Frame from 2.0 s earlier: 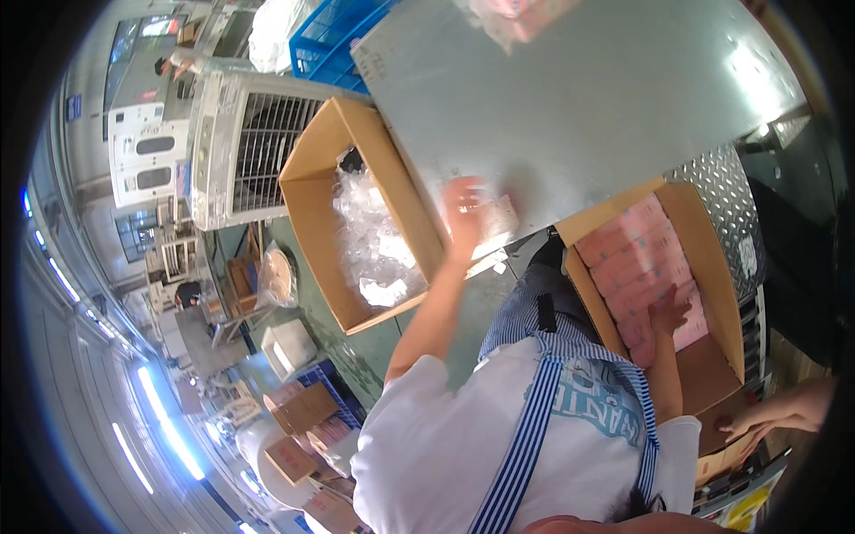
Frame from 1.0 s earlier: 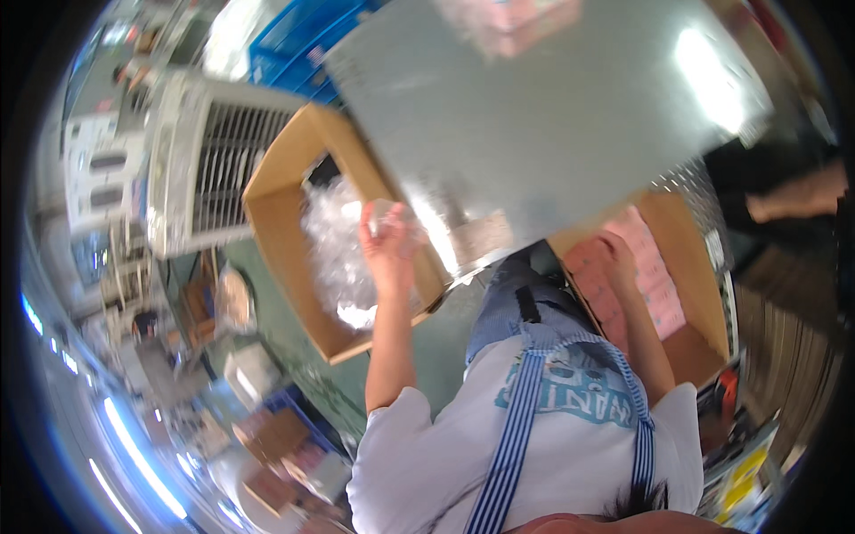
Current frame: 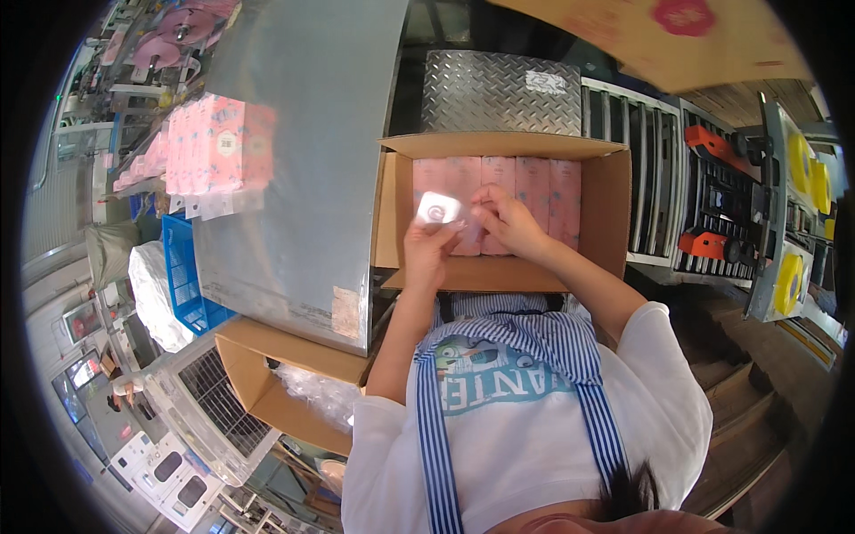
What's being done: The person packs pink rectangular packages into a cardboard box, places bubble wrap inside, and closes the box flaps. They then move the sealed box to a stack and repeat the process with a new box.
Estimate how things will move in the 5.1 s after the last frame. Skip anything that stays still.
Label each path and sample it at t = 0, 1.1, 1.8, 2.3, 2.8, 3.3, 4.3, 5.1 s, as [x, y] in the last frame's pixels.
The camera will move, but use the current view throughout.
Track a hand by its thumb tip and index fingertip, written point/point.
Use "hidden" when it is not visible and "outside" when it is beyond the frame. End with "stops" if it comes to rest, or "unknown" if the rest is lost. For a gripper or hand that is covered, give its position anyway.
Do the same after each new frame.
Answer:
small clear plastic piece: [440, 210] [493, 176] hidden hidden hidden hidden hidden hidden
pink tissue pack: [227, 144] [227, 144] [227, 144] [277, 171] [279, 312] [275, 321] [283, 300] [263, 269]
pink tissue pack: [203, 144] [203, 144] [203, 144] [272, 161] [270, 276] [277, 280] [298, 264] [327, 242]
pink tissue pack: [190, 147] [190, 147] [201, 143] [307, 138] [267, 240] [267, 240] [301, 228] [392, 216]
pink tissue pack: [178, 150] [178, 150] [178, 150] [178, 150] [214, 106] [244, 212] [293, 194] [455, 199]
pink tissue pack: hidden hidden [175, 139] [175, 139] [175, 139] [175, 139] [354, 127] [576, 170]
left hand: [449, 225]/[443, 208] [341, 266]/[343, 257] [199, 160]/[191, 161] [262, 187]/[261, 177] [233, 302]/[217, 304] [239, 264]/[224, 262] [261, 303]/[278, 289] [264, 253]/[283, 240]
right hand: [477, 221]/[472, 202] [486, 183]/[491, 179] [502, 250]/[509, 241] [342, 135]/[351, 121] [266, 88]/[247, 60] [290, 174]/[271, 154] [293, 129]/[299, 136] [555, 174]/[541, 152]

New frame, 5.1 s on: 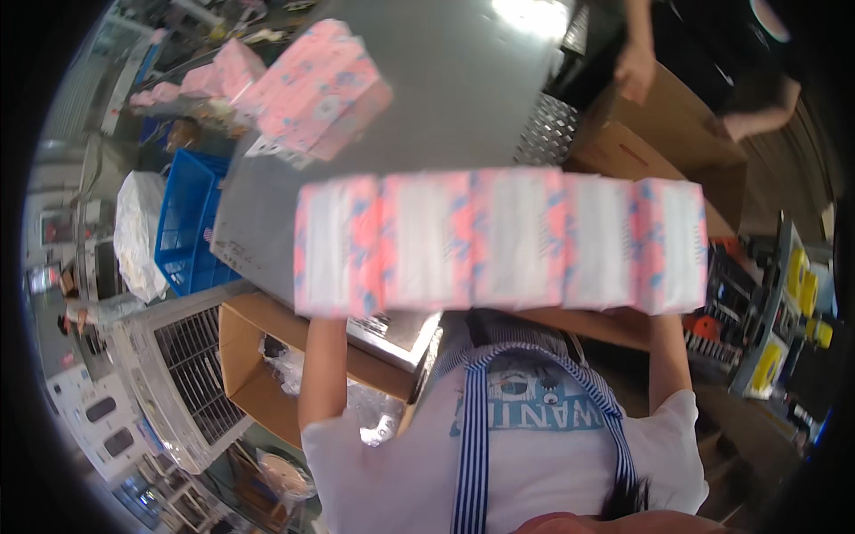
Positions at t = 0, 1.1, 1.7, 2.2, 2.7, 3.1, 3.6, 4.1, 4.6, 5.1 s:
cardboard box: [594, 318] [594, 318] [592, 272] [645, 278] [642, 271] [644, 277] [655, 290] [720, 275] [733, 282] [738, 287]
pink tissue pack: [337, 247] [500, 242] [480, 237] [480, 237] hidden hidden hidden hidden hidden hidden
pink tissue pack: [425, 240] [535, 254] [511, 251] [511, 251] hidden hidden hidden hidden hidden hidden
pink tissue pack: [516, 238] [576, 268] [615, 264] [615, 264] [615, 264] [615, 264] hidden hidden hidden hidden
pink tissue pack: [598, 243] [603, 283] [632, 272] [632, 272] [632, 272] [632, 272] hidden hidden hidden hidden
pink tissue pack: [671, 246] [617, 295] [642, 277] [642, 277] [642, 277] [642, 277] hidden hidden hidden hidden
left hand: [354, 229]/[376, 223] [530, 234]/[523, 211] [475, 277]/[466, 276] [491, 235]/[480, 224] [583, 276]/[585, 257] [572, 268]/[559, 244] [574, 273]/[559, 267] [670, 242]/[658, 217] [700, 263]/[693, 234] [627, 295]/[632, 278]
right hand: [660, 245]/[646, 223] [640, 272]/[657, 255] [642, 320]/[650, 308] [677, 298]/[684, 298] [633, 343]/[639, 317] [684, 253]/[700, 241] [690, 280]/[700, 282] [731, 266]/[740, 266] [704, 284]/[717, 276] [718, 301]/[730, 290]

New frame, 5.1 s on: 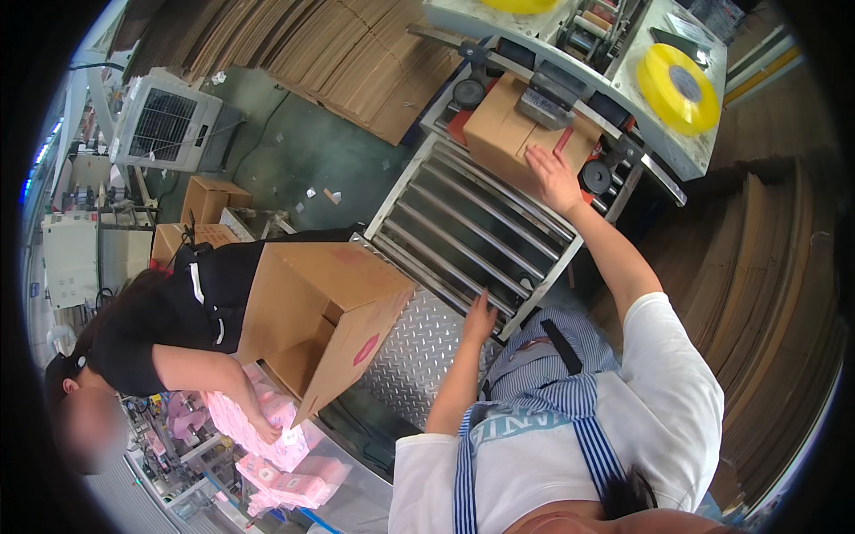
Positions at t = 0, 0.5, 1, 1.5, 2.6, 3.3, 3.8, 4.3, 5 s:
cardboard box: [529, 133] [549, 124] hidden hidden hidden hidden hidden hidden hidden
cardboard box: hidden hidden hidden hidden [411, 475] [420, 444] [409, 435] [420, 448] [454, 406]
left hand: [495, 311]/[483, 291] [442, 395]/[438, 387] [454, 361]/[454, 352] [484, 381]/[483, 373] [371, 457]/[366, 448] [363, 420]/[363, 420] [404, 435]/[399, 419] [409, 434]/[382, 429] [388, 418]/[398, 397]
right hand: [542, 178]/[530, 154] [534, 344]/[527, 336] [732, 485]/[732, 492] unknown

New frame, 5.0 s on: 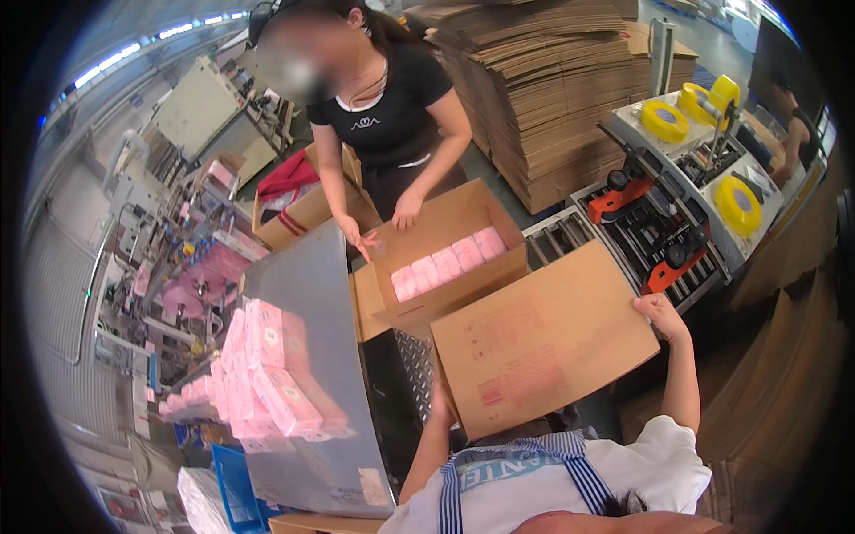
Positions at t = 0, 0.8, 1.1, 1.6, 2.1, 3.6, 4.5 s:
cardboard box: [541, 340] [524, 369] [498, 373] [495, 373] [459, 380] stops
pink tissue pack: hidden hidden hidden [248, 405] [270, 387] [293, 491] [302, 497]
pink tissue pack: hidden hidden hidden [231, 388] [242, 380] [296, 464] [311, 470]
pink tissue pack: hidden hidden hidden hidden hidden [201, 383] [247, 399]
left hand: [433, 374]/[449, 368] [439, 423]/[435, 420] [417, 410]/[405, 403] [271, 429]/[263, 425] [246, 393]/[248, 395] [316, 489]/[292, 494] [294, 495]/[288, 503]
right hand: [626, 306]/[623, 319] [615, 309]/[610, 295] [594, 323]/[595, 308] [560, 320]/[562, 297] [491, 352]/[481, 335] [287, 447]/[274, 438] [272, 401]/[251, 375]

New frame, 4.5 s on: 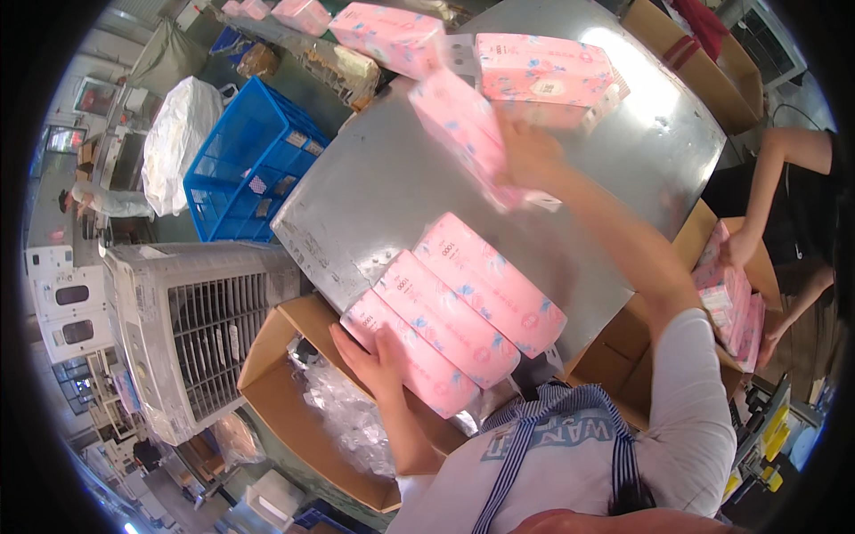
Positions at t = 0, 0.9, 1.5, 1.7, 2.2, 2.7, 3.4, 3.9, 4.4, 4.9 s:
small clear plastic piece: hidden hidden hidden hidden hidden hidden hidden hidden [362, 437] [627, 413]
pink tissue pack: [407, 356] [412, 355] [396, 349] [420, 387] [591, 336] [579, 346] [611, 356] stops
pink tissue pack: [448, 320] [448, 320] [446, 333] [475, 386] [611, 352] [593, 360] [618, 367] stops
pink tissue pack: [492, 284] [492, 284] [505, 327] [542, 393] [634, 370] [617, 379] [627, 379] stops
pink tissue pack: [468, 133] [534, 247] [562, 315] [613, 392] [654, 386] [639, 394] stops
pink tissue pack: [390, 37] [511, 139] [621, 298] [680, 393] [676, 404] [656, 408] [648, 402] stops
left hand: [384, 329]/[351, 318] [404, 354]/[397, 342] [378, 328]/[399, 320] [458, 323]/[476, 322] [609, 320]/[601, 316] [591, 393]/[595, 359] [473, 404]/[474, 395] [396, 421]/[377, 407] [371, 441]/[350, 430] [618, 415]/[634, 384]
right hand: [502, 180]/[510, 111] [565, 184]/[569, 127] [628, 295]/[608, 280] [687, 352]/[664, 350] [670, 392]/[675, 386] [613, 400]/[636, 385] [596, 376]/[597, 352] [595, 357]/[595, 342] [590, 371]/[593, 357] [642, 393]/[641, 383]

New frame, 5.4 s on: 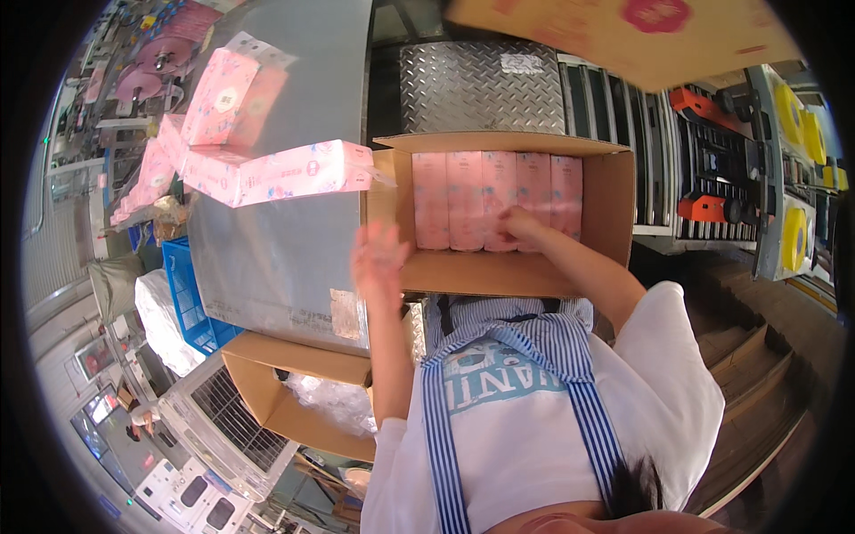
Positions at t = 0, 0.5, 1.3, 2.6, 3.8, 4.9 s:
pink tissue pack: [214, 174] [214, 174] [214, 181] [240, 302] [277, 336] [417, 198]
pink tissue pack: [305, 172] [305, 172] [305, 172] [305, 172] [305, 172] [469, 196]
pink tissue pack: hidden hidden hidden [254, 218] [254, 218] [518, 198]
pink tissue pack: hidden hidden hidden [197, 172] [277, 214] [564, 197]
pink tissue pack: hidden hidden hidden [189, 117] [247, 164] [607, 201]
left hand: [364, 248]/[362, 232] [324, 399]/[324, 405] [239, 193]/[216, 196] [251, 278]/[231, 285] [286, 333]/[295, 327] [409, 158]/[416, 167]
right hand: [493, 229]/[497, 223] [496, 217]/[508, 218] [469, 252]/[471, 253] [217, 183]/[195, 147] [246, 150]/[255, 133] [613, 171]/[615, 176]

